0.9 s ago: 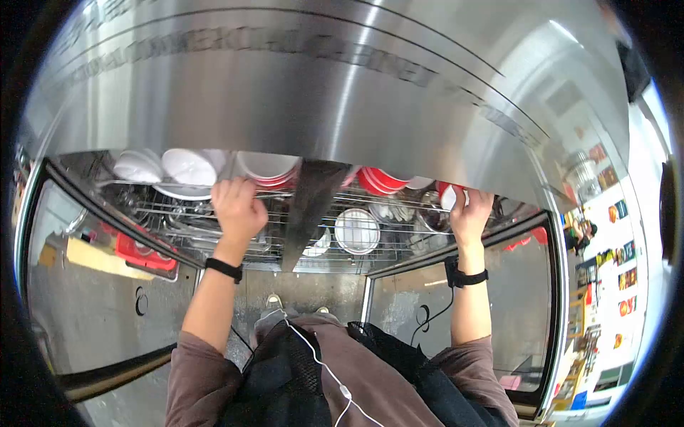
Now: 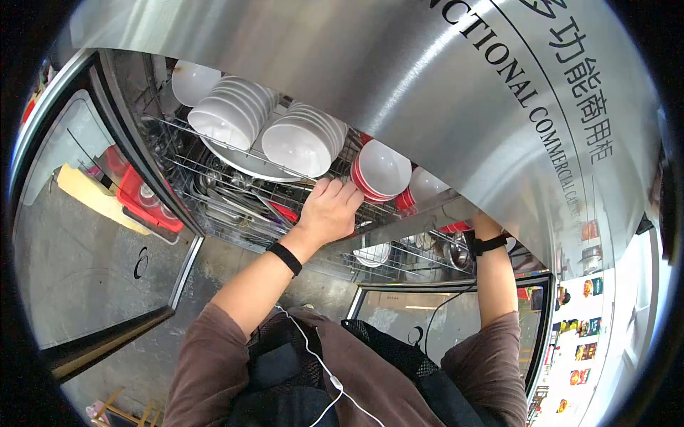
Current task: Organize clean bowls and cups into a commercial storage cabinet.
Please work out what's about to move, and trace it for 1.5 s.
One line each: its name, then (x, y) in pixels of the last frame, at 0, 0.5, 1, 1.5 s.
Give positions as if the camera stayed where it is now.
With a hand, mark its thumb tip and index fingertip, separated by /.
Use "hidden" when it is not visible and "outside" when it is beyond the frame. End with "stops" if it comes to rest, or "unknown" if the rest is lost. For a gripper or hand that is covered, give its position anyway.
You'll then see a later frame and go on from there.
right hand: (472, 186)/(476, 171) (476, 196)/(482, 182) (509, 242)/(511, 243) (498, 243)/(503, 241)

